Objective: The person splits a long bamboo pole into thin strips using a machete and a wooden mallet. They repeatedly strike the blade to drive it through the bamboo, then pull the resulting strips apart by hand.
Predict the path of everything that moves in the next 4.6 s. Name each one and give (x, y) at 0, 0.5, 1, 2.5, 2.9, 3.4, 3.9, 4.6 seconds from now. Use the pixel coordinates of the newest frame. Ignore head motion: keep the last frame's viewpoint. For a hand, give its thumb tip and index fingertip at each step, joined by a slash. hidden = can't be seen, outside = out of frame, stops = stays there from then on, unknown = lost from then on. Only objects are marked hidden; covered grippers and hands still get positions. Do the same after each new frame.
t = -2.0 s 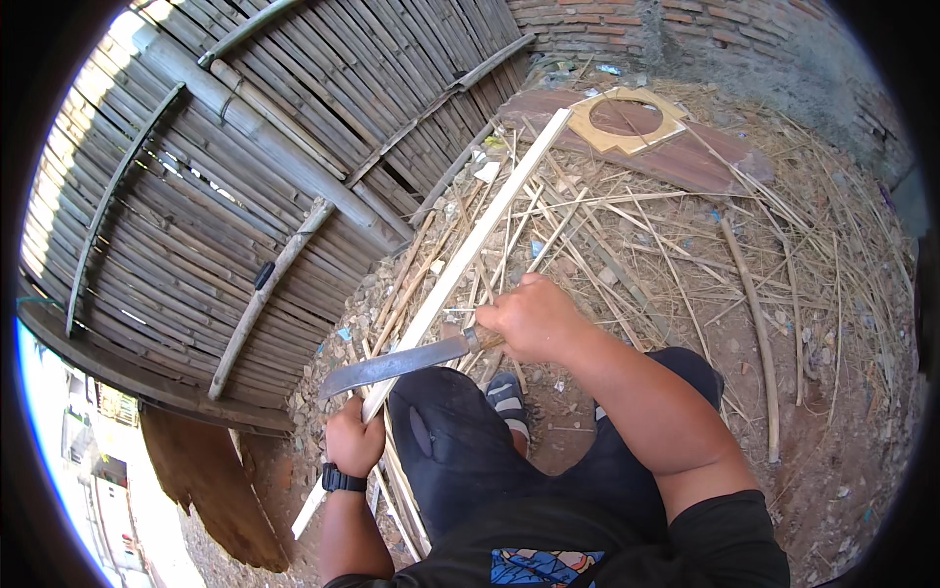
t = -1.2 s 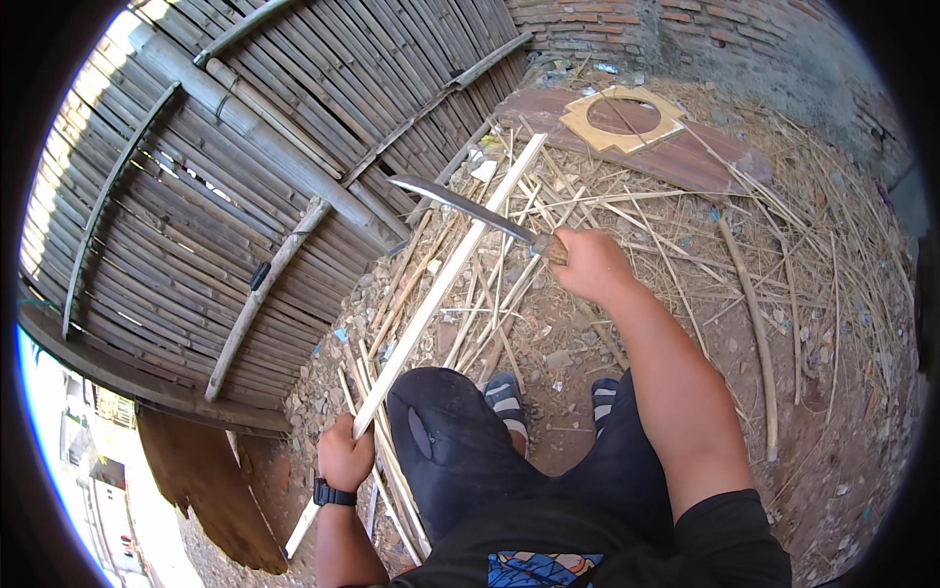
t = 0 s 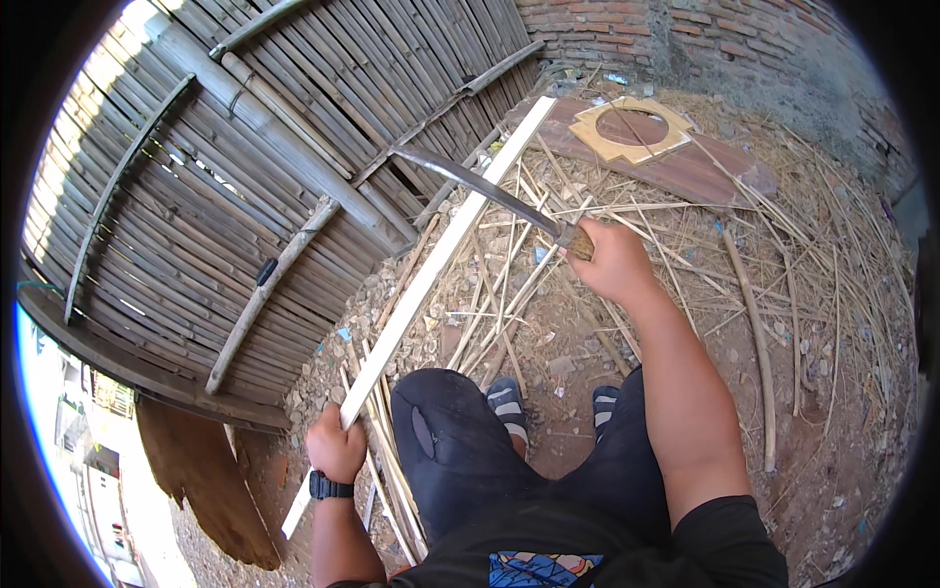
machete with wooden handle: (504, 200) (492, 225) (499, 215) (404, 311) (449, 208) (542, 166) (535, 141) (484, 219)
long pale bamboo strip: (423, 284) (421, 299) (423, 303) (456, 288) (485, 307) (503, 315) (496, 301) (478, 282)
left hand: (349, 418)/(343, 424) (348, 414)/(342, 414) (350, 416)/(342, 416) (371, 401)/(363, 406) (418, 384)/(394, 378) (398, 471)/(380, 440) (415, 487)/(407, 487) (415, 466)/(387, 471)
right hand: (571, 257)/(580, 241) (565, 280)/(570, 265) (561, 275)/(566, 263) (488, 361)/(484, 338) (492, 315)/(491, 306) (528, 256)/(530, 260) (563, 231)/(578, 208) (543, 280)/(548, 266)

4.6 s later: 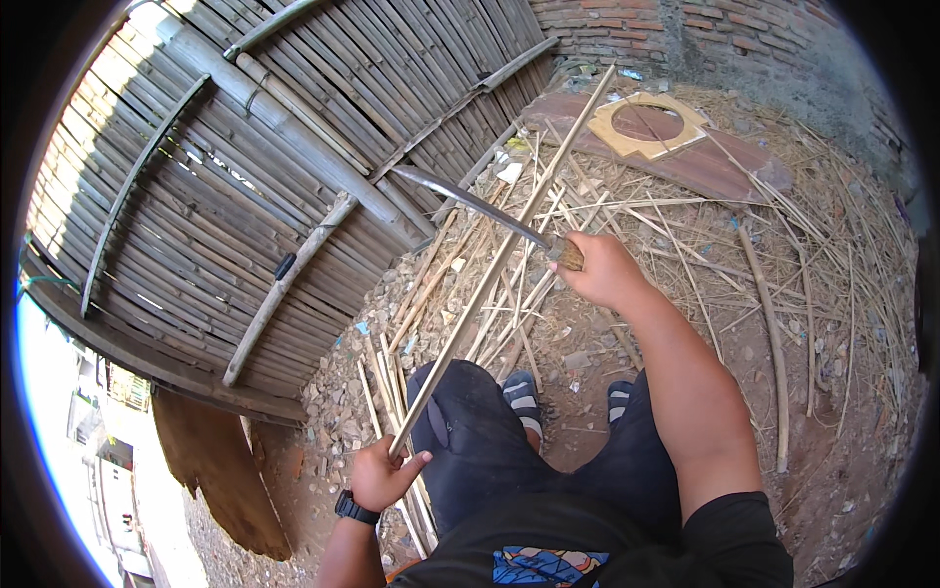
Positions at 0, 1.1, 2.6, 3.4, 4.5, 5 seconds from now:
machete with wooden handle: (496, 215) (540, 178) (506, 207) (512, 202) (522, 181) (552, 171)
long pale bamboo strip: (492, 276) (486, 270) (475, 262) (484, 288) (472, 253) (485, 278)
left hand: (427, 457)/(399, 462) (413, 463)/(388, 470) (409, 481)/(386, 476) (404, 484)/(381, 482) (416, 487)/(394, 481) (418, 480)/(394, 475)
right hand: (555, 275)/(560, 260) (585, 250)/(590, 239) (570, 260)/(576, 250) (575, 259)/(580, 243) (569, 256)/(575, 242) (580, 249)/(582, 236)

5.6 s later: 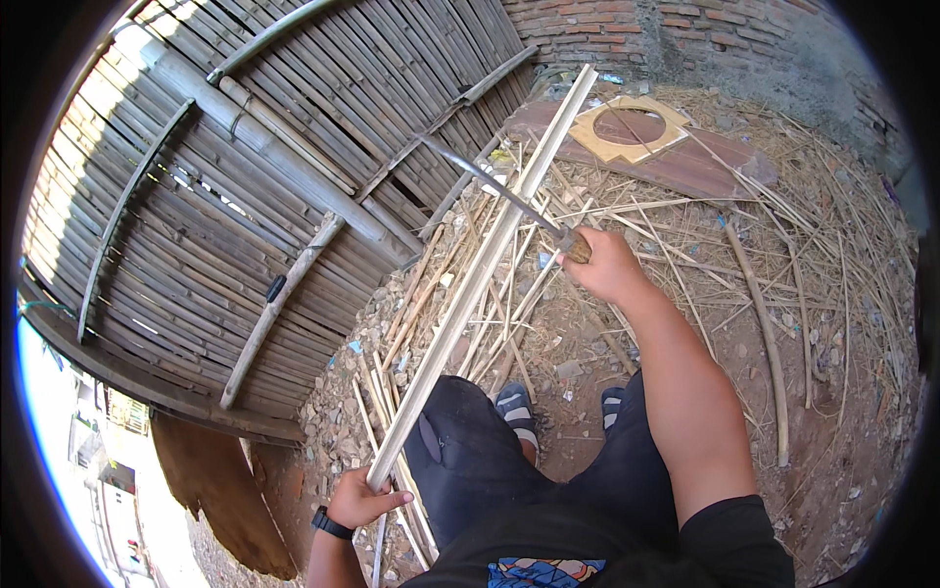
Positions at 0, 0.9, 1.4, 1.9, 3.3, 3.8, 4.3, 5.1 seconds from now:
machete with wooden handle: (513, 198) (657, 131) (582, 138) (602, 138) (521, 223) (519, 216) (512, 227) (475, 261)
long pale bamboo strip: (473, 284) (458, 214) (531, 139) (508, 215) (544, 188) (554, 208) (568, 207) (529, 220)
left hand: (409, 496)/(387, 493) (400, 429)/(370, 430) (473, 266)/(432, 258) (470, 251)/(455, 247) (505, 310)/(477, 307) (507, 320)/(481, 314) (511, 323)/(486, 316) (381, 376)/(395, 402)
right hand: (558, 265)/(564, 251) (631, 200)/(638, 200) (604, 218)/(613, 209) (615, 224)/(627, 228) (579, 267)/(589, 251) (576, 262)/(587, 254) (572, 263)/(582, 252) (564, 286)/(565, 274)

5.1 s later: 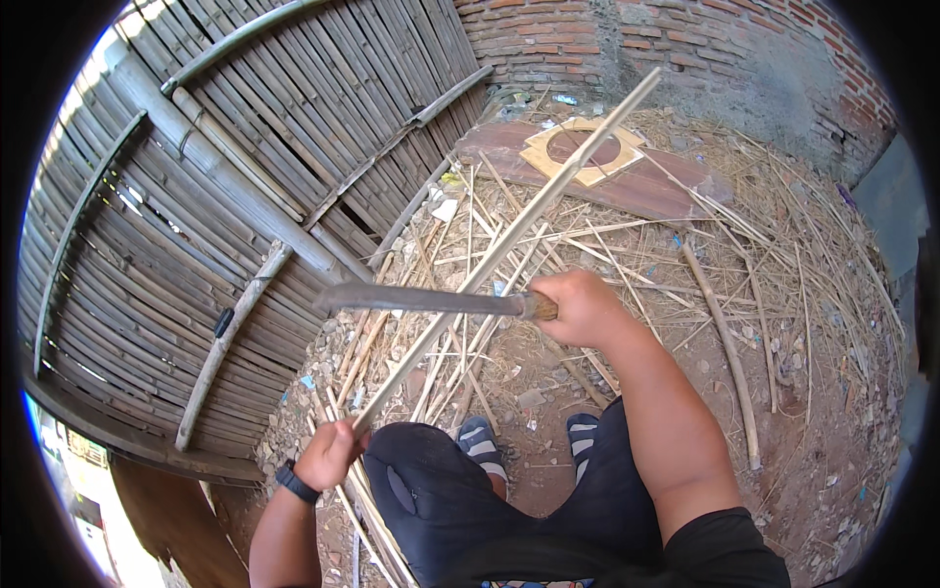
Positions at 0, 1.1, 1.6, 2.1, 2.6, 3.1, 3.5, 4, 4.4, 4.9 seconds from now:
machete with wooden handle: (441, 301) (455, 302) (475, 262) (495, 250) (562, 245) (646, 236) (633, 237) (648, 241) (649, 248) (672, 248)
long pale bamboo strip: (496, 254) (439, 376) (439, 383) (439, 388) (497, 394) (397, 390) (320, 473) (357, 497) (354, 489) hidden
left hand: (347, 430)/(363, 452) (392, 570)/outside (391, 567)/outside (383, 569)/outside (379, 577)/outside (357, 569)/(386, 586) (357, 573)/outside (401, 570)/(396, 577) (398, 504)/(400, 506) (396, 459)/(397, 455)
right hand: (536, 324)/(537, 312) (521, 351)/(524, 337) (534, 310)/(537, 300) (554, 299)/(556, 285) (593, 295)/(599, 276) (630, 274)/(640, 284) (626, 274)/(640, 285) (633, 275)/(644, 286) (634, 276)/(645, 288) (666, 290)/(676, 294)

